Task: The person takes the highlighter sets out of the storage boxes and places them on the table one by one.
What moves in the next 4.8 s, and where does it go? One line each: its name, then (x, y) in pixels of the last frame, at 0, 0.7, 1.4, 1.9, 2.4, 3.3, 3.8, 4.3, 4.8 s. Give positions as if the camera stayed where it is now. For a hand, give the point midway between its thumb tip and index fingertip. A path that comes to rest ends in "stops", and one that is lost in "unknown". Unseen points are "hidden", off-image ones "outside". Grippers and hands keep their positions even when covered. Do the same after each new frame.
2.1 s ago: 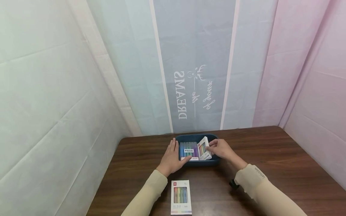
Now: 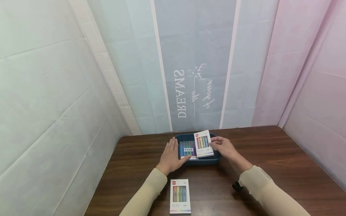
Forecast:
white box of highlighters: (203, 143) (205, 144) (206, 151) (208, 156) (208, 161) (207, 166) (207, 173) (207, 177) (207, 182)
right hand: (213, 143) (216, 144) (217, 150) (219, 154) (220, 159) (218, 165) (218, 172) (219, 176) (218, 182)

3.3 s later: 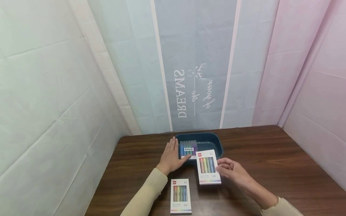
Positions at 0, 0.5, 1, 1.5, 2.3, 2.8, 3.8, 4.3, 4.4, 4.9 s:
white box of highlighters: (208, 167) (208, 173) (208, 177) (208, 183) (206, 189) (205, 192) stops
right hand: (219, 166) (219, 172) (220, 177) (219, 182) (217, 189) (216, 191) (214, 193) stops

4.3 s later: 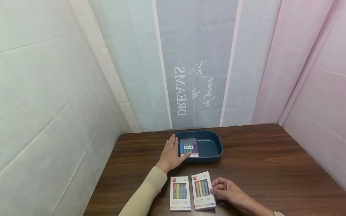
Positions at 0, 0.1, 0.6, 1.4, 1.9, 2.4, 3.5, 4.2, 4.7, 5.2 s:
right hand: (214, 190) (214, 190) (215, 192) (215, 193) (215, 194) (214, 194) (215, 194) (214, 190) (214, 187) (212, 179)

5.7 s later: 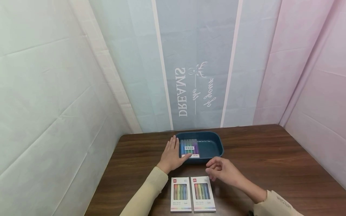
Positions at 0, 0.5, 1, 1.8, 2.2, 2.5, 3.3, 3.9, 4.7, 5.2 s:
right hand: (210, 171) (207, 161) (204, 151) (202, 145) (201, 145) (201, 145) (201, 148) stops

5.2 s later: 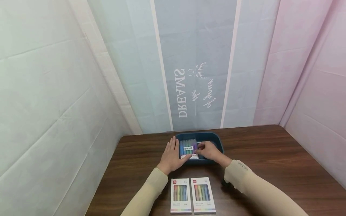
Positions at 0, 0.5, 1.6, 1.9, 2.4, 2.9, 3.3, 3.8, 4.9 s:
clear plastic pack of highlighters: (188, 149) (188, 148) (188, 147) (188, 147) (188, 147) (188, 147) (189, 146) (189, 145) (195, 140)
right hand: (199, 150) (200, 148) (199, 147) (199, 147) (199, 148) (199, 147) (200, 147) (200, 145) (207, 140)

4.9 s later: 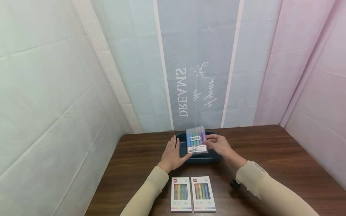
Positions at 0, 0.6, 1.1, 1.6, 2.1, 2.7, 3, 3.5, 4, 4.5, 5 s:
clear plastic pack of highlighters: (196, 140) (204, 140) (206, 142) (210, 146) (212, 147) (213, 151) (213, 152) (215, 157) (217, 160) (219, 166) (222, 170)
right hand: (208, 140) (216, 141) (220, 143) (223, 146) (226, 148) (228, 151) (228, 153) (229, 157) (231, 160) (234, 165) (237, 170)

